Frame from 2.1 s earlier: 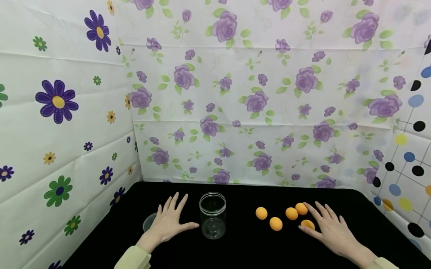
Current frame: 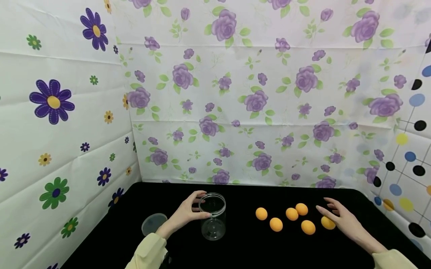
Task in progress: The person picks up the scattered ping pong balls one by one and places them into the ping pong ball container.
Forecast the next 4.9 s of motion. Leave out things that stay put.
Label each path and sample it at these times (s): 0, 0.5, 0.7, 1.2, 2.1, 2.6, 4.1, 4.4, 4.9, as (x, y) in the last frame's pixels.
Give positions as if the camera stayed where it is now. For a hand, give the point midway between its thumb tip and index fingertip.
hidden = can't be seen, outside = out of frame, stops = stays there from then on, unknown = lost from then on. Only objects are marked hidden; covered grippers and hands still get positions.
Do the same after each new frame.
clear plastic jar: (213, 217) (213, 217) (213, 216) (216, 217) (223, 221) (229, 224) (241, 229) stops
left hand: (205, 199) (206, 199) (207, 199) (210, 200) (217, 204) (223, 207) (236, 213) stops
right hand: (317, 201) (321, 202) (322, 202) (324, 205) (324, 212) (323, 213) (319, 218) stops

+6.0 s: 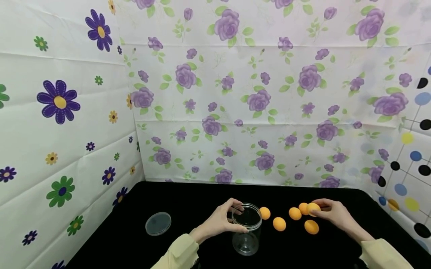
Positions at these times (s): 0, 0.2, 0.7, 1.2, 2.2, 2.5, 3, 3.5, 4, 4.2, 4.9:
orange ping pong ball: (314, 209) (310, 209) (302, 205) (295, 203) (280, 200) (277, 199) (272, 199) (266, 199) (260, 200) (257, 201) (248, 223)
right hand: (306, 205) (302, 203) (296, 200) (289, 198) (276, 196) (273, 195) (268, 194) (262, 194) (255, 195) (252, 196) unknown

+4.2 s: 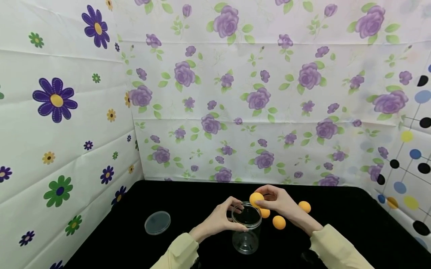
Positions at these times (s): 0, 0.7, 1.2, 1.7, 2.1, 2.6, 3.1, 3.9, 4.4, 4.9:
orange ping pong ball: (257, 200) (248, 222) (242, 240) stops

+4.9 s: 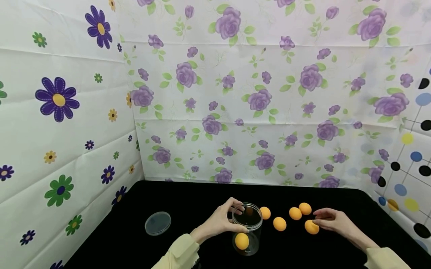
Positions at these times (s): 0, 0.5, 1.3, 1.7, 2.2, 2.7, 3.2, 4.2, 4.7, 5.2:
orange ping pong ball: (312, 227) (313, 227) (312, 227) (311, 227) (309, 223) (304, 218) (296, 212) (286, 204) (282, 202) (278, 201)
right hand: (309, 215) (308, 218) (305, 220) (304, 221) (302, 217) (297, 212) (291, 207) (280, 200) (277, 197) (273, 195)

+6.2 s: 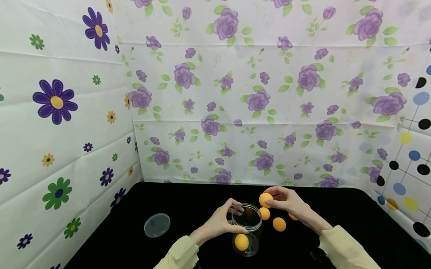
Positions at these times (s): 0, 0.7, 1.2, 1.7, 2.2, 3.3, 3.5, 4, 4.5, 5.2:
orange ping pong ball: (266, 200) (260, 201) (257, 202) (255, 203) (253, 234) stops
right hand: (262, 195) (256, 196) (253, 196) (251, 197) (250, 198) (259, 196) (262, 196) (270, 195) (276, 195) (285, 194)

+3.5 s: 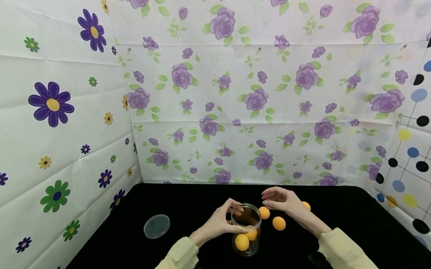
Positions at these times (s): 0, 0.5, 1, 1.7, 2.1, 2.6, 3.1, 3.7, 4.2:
right hand: (261, 195) (269, 195) (275, 195) (284, 193) (289, 194) (293, 195) (295, 195) stops

